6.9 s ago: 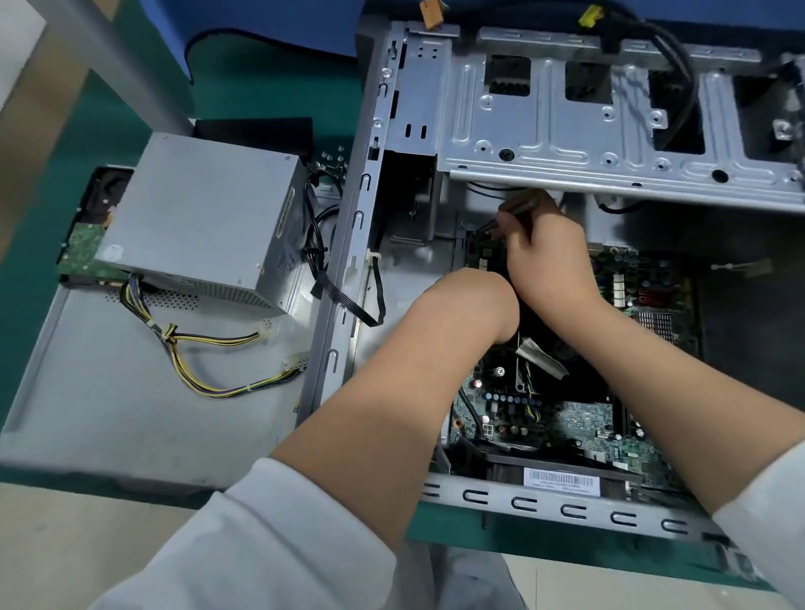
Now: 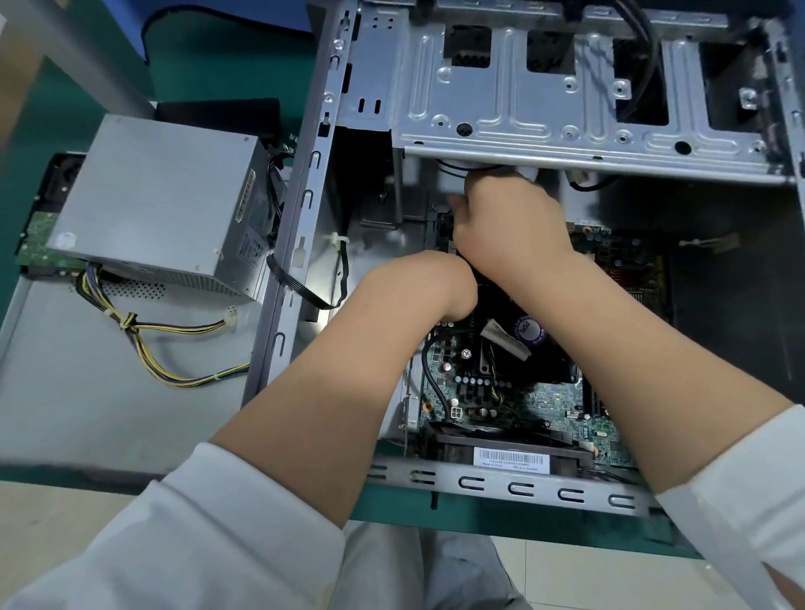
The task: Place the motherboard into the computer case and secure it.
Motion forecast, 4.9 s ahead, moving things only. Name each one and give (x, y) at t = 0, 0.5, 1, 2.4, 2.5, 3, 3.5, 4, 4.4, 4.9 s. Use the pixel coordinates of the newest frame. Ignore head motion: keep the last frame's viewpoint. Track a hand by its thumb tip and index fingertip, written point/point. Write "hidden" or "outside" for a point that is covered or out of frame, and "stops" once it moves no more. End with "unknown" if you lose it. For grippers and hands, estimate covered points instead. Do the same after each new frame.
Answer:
silver precision screwdriver: hidden hidden hidden (352, 15) (355, 7) (358, 2) outside outside (462, 55) (742, 198)
small metal screw: hidden hidden hidden hidden hidden hidden hidden (289, 70) (321, 15) (575, 187)
right hand: (460, 200)/(470, 202) (461, 213)/(472, 214) (459, 207)/(491, 239) outside/(322, 0) outside outside outside outside (427, 8)/(443, 37) (731, 186)/(721, 175)

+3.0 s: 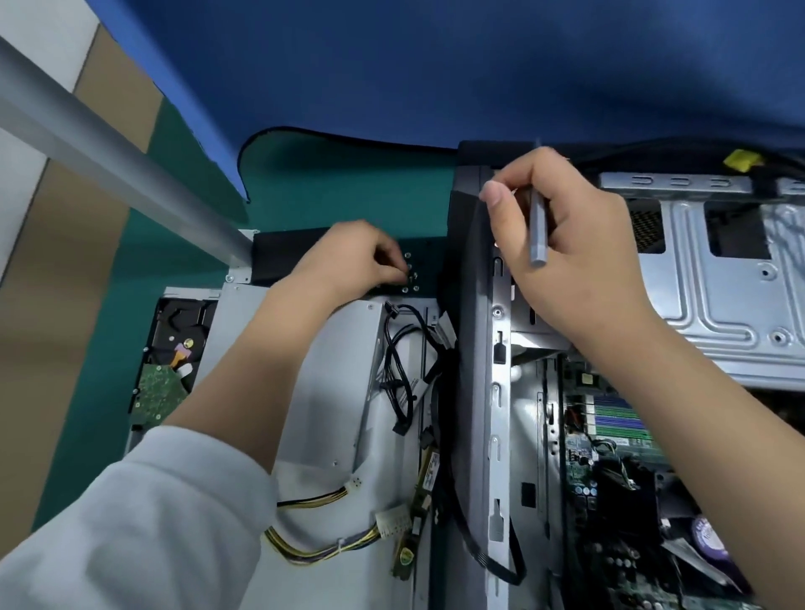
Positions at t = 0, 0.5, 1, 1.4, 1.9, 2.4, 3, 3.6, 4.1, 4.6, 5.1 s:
silver precision screwdriver: (537, 214) (538, 212) (582, 229) (715, 327) outside outside outside outside outside outside outside
small metal screw: hidden hidden (422, 241) (531, 273) outside outside outside outside outside hidden hidden
left hand: (401, 280)/(404, 274) (411, 282)/(415, 282) (418, 241)/(418, 242) (518, 274)/(532, 272) outside (799, 446)/outside (803, 452)/outside (796, 459)/(804, 461) outside/(771, 428) (719, 485)/(696, 449) (707, 480)/(698, 451)
right hand: (491, 185)/(490, 201) (492, 181)/(495, 200) (522, 165)/(489, 189) (674, 279)/(691, 308) outside outside outside outside outside outside outside

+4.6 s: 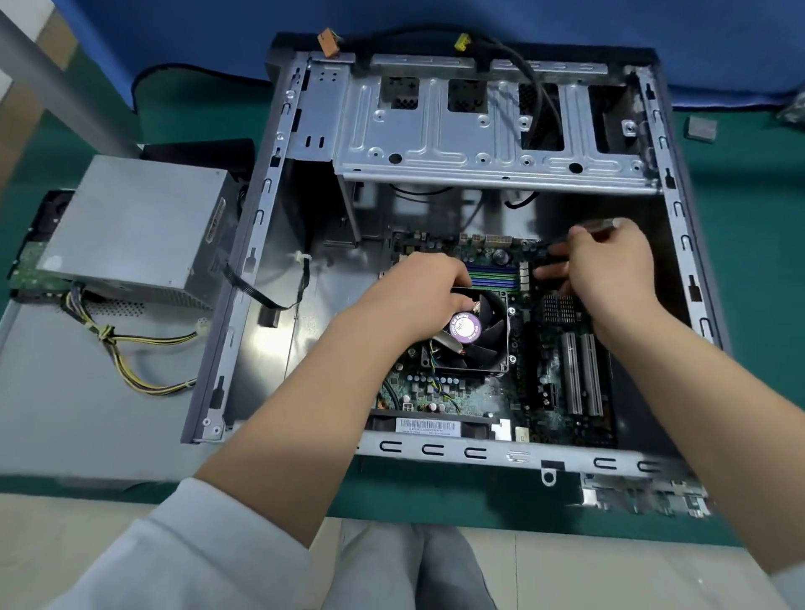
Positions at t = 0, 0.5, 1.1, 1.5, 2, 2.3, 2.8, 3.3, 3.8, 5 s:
silver precision screwdriver: (591, 229) (573, 220) (566, 221) (567, 225) (565, 231) (560, 230) (552, 229) hidden hidden hidden
right hand: (580, 227)/(580, 229) (570, 230)/(565, 228) (564, 237)/(555, 233) (561, 237)/(555, 236) (547, 221)/(556, 243) (547, 229)/(561, 252) (563, 242)/(555, 229) (557, 236)/(560, 237) (556, 236)/(560, 236) (568, 251)/(560, 242)

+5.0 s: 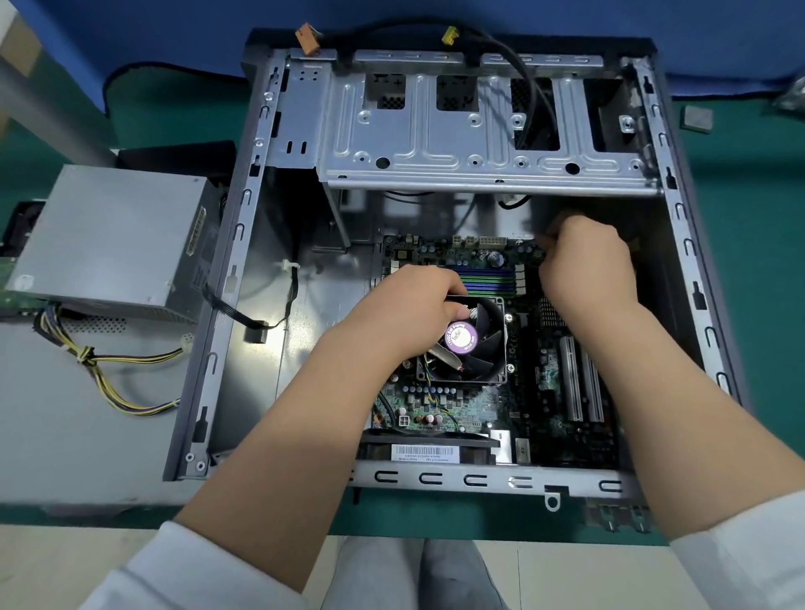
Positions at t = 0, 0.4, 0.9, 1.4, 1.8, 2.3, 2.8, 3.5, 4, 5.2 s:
left hand: (466, 303)/(465, 290) (467, 301)/(466, 290) (467, 302)/(464, 290) (467, 302)/(464, 292) (467, 301)/(464, 290) (469, 301)/(465, 291) (467, 300)/(464, 292) (467, 300)/(464, 290) (466, 300)/(463, 289) (461, 250)/(472, 220)
right hand: (565, 254)/(556, 244) (553, 239)/(552, 238) (560, 237)/(551, 222) (564, 245)/(549, 240) (547, 241)/(537, 232) (550, 244)/(531, 225) (547, 222)/(556, 237) (544, 228)/(550, 240) (542, 230)/(552, 240) (503, 228)/(509, 234)

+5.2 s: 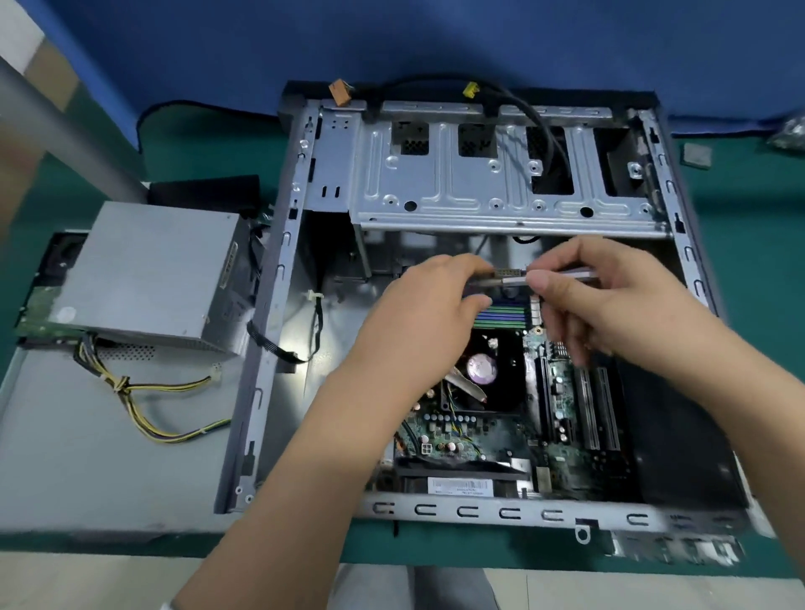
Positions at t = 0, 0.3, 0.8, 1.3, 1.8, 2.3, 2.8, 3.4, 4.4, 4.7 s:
silver precision screwdriver: (541, 277) (464, 200) (349, 118) (346, 124) (346, 122) (371, 103) (534, 242) (549, 255) (568, 245) (469, 189)
small metal screw: hidden hidden hidden hidden hidden hidden (399, 244) (455, 274) (432, 256) (327, 230)
left hand: (485, 289)/(495, 261) (399, 220)/(421, 206) (212, 169)/(231, 166) (270, 198)/(273, 194) (271, 198)/(280, 200) (228, 163)/(241, 148) (394, 249)/(402, 239) (450, 280)/(475, 268) (418, 263)/(438, 254) (316, 239)/(333, 231)
right hand: (527, 272)/(532, 276) (462, 179)/(460, 199) (319, 97)/(310, 108) (327, 129)/(323, 128) (326, 127)/(323, 128) (364, 57)/(323, 78) (502, 231)/(504, 229) (520, 253)/(531, 252) (536, 237)/(534, 237) (443, 182)/(433, 187)

